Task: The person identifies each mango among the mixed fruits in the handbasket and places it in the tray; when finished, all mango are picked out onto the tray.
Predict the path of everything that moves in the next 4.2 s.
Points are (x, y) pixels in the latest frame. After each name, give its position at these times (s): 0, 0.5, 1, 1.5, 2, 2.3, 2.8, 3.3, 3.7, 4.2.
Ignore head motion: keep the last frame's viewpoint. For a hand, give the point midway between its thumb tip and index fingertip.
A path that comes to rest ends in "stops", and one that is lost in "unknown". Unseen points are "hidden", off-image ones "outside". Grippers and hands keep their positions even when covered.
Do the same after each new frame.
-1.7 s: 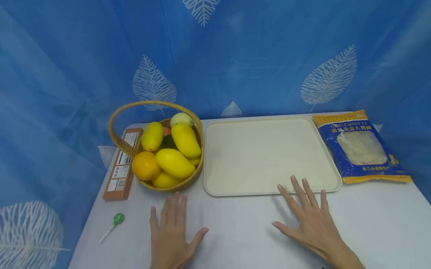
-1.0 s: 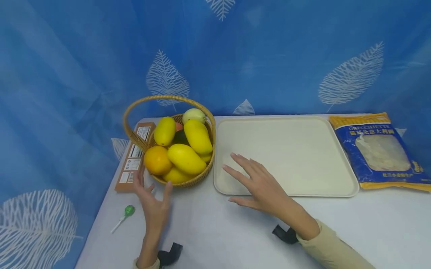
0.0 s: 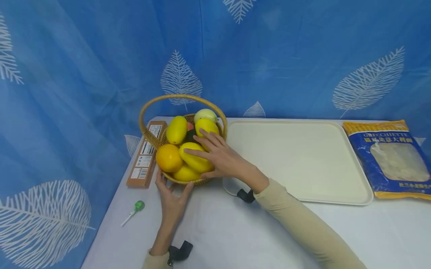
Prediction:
yellow mango: (207, 132) (207, 132) (206, 134) (224, 134) (252, 130) (251, 136) (250, 137) stops
right hand: (195, 166) (195, 164) (195, 163) (222, 143) (249, 131) (248, 134) (247, 135) (247, 136) (245, 135) (215, 158)

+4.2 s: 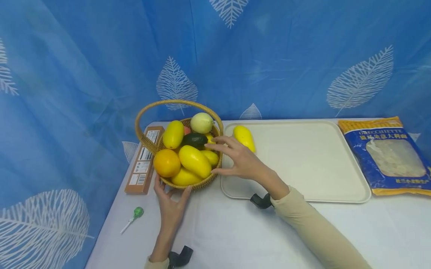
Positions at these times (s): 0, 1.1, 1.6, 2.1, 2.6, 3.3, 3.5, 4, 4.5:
yellow mango: (195, 161) (194, 156) (206, 131) (252, 114) (263, 131) (264, 138) stops
right hand: (211, 160) (195, 162) (210, 141) (257, 121) (265, 132) (265, 135) stops

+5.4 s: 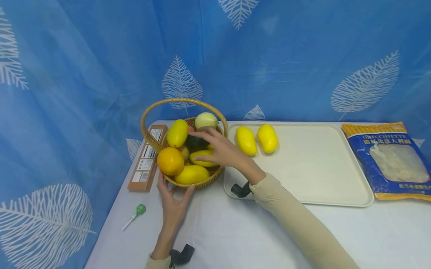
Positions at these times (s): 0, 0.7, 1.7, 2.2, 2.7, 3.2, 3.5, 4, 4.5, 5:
yellow mango: (178, 134) (177, 134) (181, 140) (209, 138) (260, 125) (287, 126) (290, 132) (290, 137) stops
right hand: (193, 147) (171, 136) (180, 150) (211, 152) (260, 136) (286, 134) (291, 137) (290, 142) (292, 140) (291, 136)

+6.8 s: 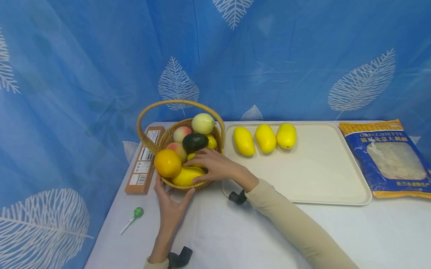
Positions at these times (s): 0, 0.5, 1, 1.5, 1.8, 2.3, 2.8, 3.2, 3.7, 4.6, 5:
yellow mango: (189, 176) (189, 177) (189, 177) (189, 177) (189, 177) (188, 177) (197, 176) (202, 174) (209, 164) (234, 161) (248, 170)
right hand: (189, 175) (189, 177) (190, 180) (186, 184) (189, 186) (190, 188) (193, 180) (200, 177) (208, 171) (238, 171) (250, 178)

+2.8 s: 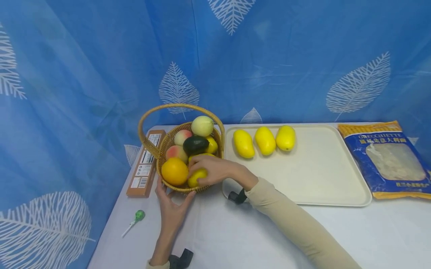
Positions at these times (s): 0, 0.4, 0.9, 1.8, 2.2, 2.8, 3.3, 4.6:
yellow mango: (197, 177) (202, 175) (208, 166) (233, 162) (248, 172) (244, 174) (244, 175) (244, 180)
right hand: (193, 181) (200, 178) (207, 172) (238, 172) (250, 180) (244, 181) (242, 182) (207, 167)

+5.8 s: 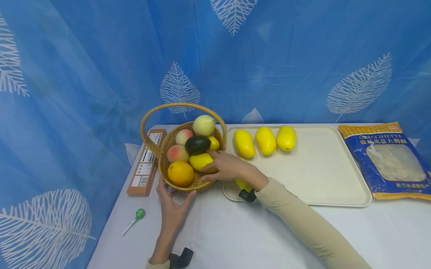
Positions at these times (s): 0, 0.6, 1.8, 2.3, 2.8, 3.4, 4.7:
yellow mango: (205, 161) (204, 161) (213, 161) (215, 166) (216, 169) (246, 146) (310, 138)
right hand: (202, 176) (207, 174) (215, 173) (215, 176) (216, 181) (247, 161) (308, 141)

